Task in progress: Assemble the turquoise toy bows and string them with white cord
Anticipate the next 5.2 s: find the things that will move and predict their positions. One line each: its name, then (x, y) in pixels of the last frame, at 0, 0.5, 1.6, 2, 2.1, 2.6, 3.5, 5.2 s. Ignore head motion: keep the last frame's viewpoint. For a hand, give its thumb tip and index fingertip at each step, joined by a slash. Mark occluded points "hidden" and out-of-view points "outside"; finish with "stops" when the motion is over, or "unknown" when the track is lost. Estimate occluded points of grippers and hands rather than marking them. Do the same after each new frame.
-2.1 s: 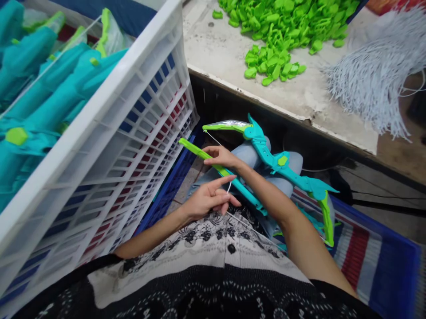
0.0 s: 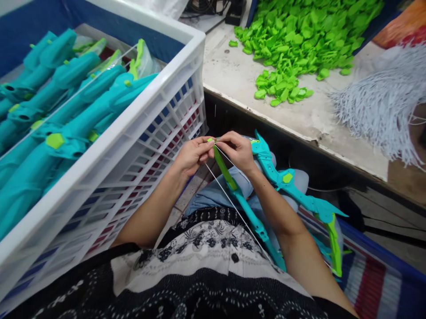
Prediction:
turquoise toy bow with green tips: (285, 182) (285, 182) (285, 182) (285, 182) (285, 182) (285, 182) (287, 184) outside
turquoise toy bow with green tips: (258, 229) (262, 224) (254, 229) (262, 226) (263, 228) (265, 232) (267, 214) outside
white cord: (233, 204) (244, 177) (247, 222) (259, 221) (259, 220) (247, 209) (271, 207) hidden
left hand: (218, 142)/(216, 142) (218, 147)/(221, 144) (216, 135)/(212, 139) (216, 138)/(216, 137) (219, 140)/(218, 138) (222, 140)/(223, 142) (262, 206)/(271, 206) outside
right hand: (218, 142)/(217, 143) (268, 97)/(260, 103) (215, 137)/(208, 130) (219, 136)/(213, 136) (219, 137)/(215, 138) (226, 139)/(223, 145) (272, 181)/(275, 167) (349, 140)/(334, 136)

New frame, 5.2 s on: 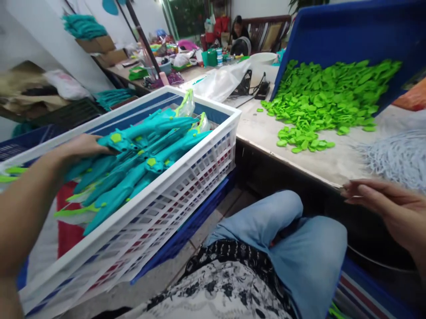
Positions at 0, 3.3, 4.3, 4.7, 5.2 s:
turquoise toy bow with green tips: hidden hidden outside hidden (406, 298)
left hand: (120, 148)/(114, 147) (402, 305)/outside (403, 307)/(421, 306) outside outside/(402, 283)

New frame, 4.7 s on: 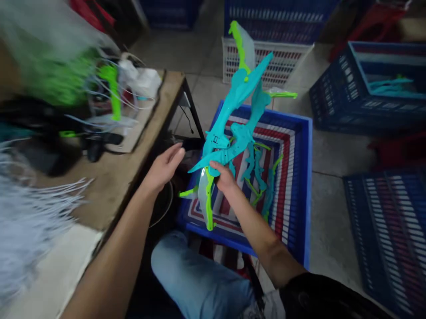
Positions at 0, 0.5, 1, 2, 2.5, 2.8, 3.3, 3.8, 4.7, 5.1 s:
turquoise toy bow with green tips: (226, 115) outside outside outside outside outside outside outside outside outside
turquoise toy bow with green tips: (241, 137) (218, 237) outside outside stops
left hand: (185, 154)/(183, 147) outside outside unknown

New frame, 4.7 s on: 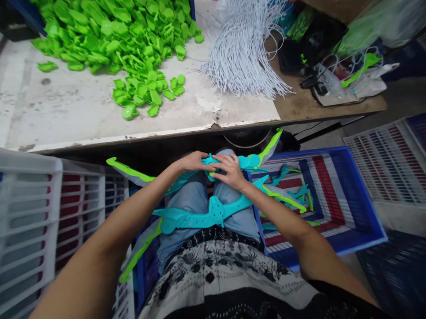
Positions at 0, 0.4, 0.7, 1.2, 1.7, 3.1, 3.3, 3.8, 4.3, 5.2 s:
turquoise toy bow with green tips: (211, 165) (210, 164) (210, 164) (208, 173) (213, 175) stops
turquoise toy bow with green tips: (215, 213) (215, 213) (215, 213) (215, 213) (215, 213) (215, 213) (215, 213) (216, 211) (220, 207) (217, 204)
small green plastic cap: hidden hidden hidden (183, 91) (208, 102) (211, 176) (211, 178) (213, 172) stops
small green plastic cap: (180, 80) (180, 80) (180, 80) (180, 80) (180, 80) (180, 80) (180, 80) (173, 83) (212, 108) (217, 205)
left hand: (215, 170)/(211, 164) (215, 169)/(210, 165) (213, 173)/(208, 164) (204, 175)/(204, 158) (214, 170)/(210, 164) (213, 173)/(212, 169) (213, 172)/(211, 170) (213, 202)/(214, 192) (215, 223)/(218, 200) (217, 202)/(216, 202)
right hand: (211, 176)/(210, 166) (209, 175)/(212, 157) (213, 175)/(211, 159) (174, 94)/(181, 94) (210, 102)/(213, 109) (209, 182)/(207, 161) (206, 170)/(202, 159) (168, 84)/(169, 85) (207, 108)/(205, 103) (219, 209)/(213, 204)

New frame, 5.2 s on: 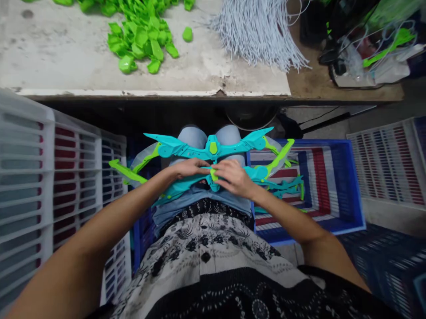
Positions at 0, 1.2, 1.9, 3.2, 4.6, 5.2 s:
turquoise toy bow with green tips: (213, 151) (213, 151) (213, 151) (213, 151) (201, 148) (202, 147)
turquoise toy bow with green tips: (214, 177) (216, 182) (209, 185) (213, 182) (206, 182) (206, 182)
small green plastic cap: (213, 147) (213, 147) (213, 147) (213, 147) (201, 144) (202, 144)
small green plastic cap: (214, 175) (215, 187) hidden hidden hidden hidden
small green plastic cap: (188, 35) (188, 35) (186, 35) (213, 186) (206, 178) (206, 178)
left hand: (214, 172)/(213, 175) (215, 187)/(215, 176) (206, 184)/(206, 169) (218, 179)/(217, 175) (206, 155)/(200, 137) (207, 154)/(201, 138)
right hand: (216, 178)/(210, 174) (219, 188)/(215, 171) (180, 29)/(183, 35) (214, 188)/(212, 177) (277, 66)/(278, 62) (272, 81)/(274, 76)

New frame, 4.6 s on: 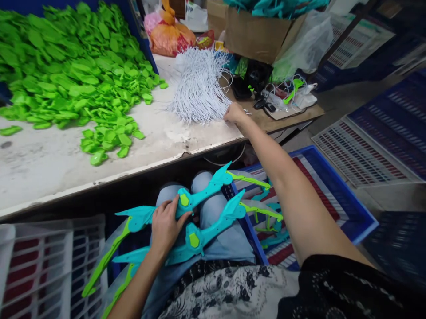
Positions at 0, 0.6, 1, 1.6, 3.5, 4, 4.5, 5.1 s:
turquoise toy bow with green tips: (195, 243) (195, 243) (195, 243) (195, 243) (195, 243) (190, 245) (204, 247) (198, 248)
white cord: hidden hidden (236, 110) (253, 156) (226, 247) (238, 244) stops
white cord: hidden hidden (237, 109) (254, 155) (277, 213) (291, 207) (277, 196) (269, 197)
left hand: (189, 212)/(180, 195) (191, 211)/(181, 195) (191, 210)/(180, 195) (190, 211)/(179, 195) (186, 281)/(182, 292) (171, 275)/(174, 264) (252, 195)/(248, 199) (263, 197)/(264, 194)
right hand: (226, 121)/(227, 117) (227, 131)/(227, 127) (233, 131)/(234, 129) (254, 168)/(257, 165) (284, 219)/(280, 217) (296, 212)/(291, 213) (280, 191)/(277, 196) (270, 190)/(269, 193)

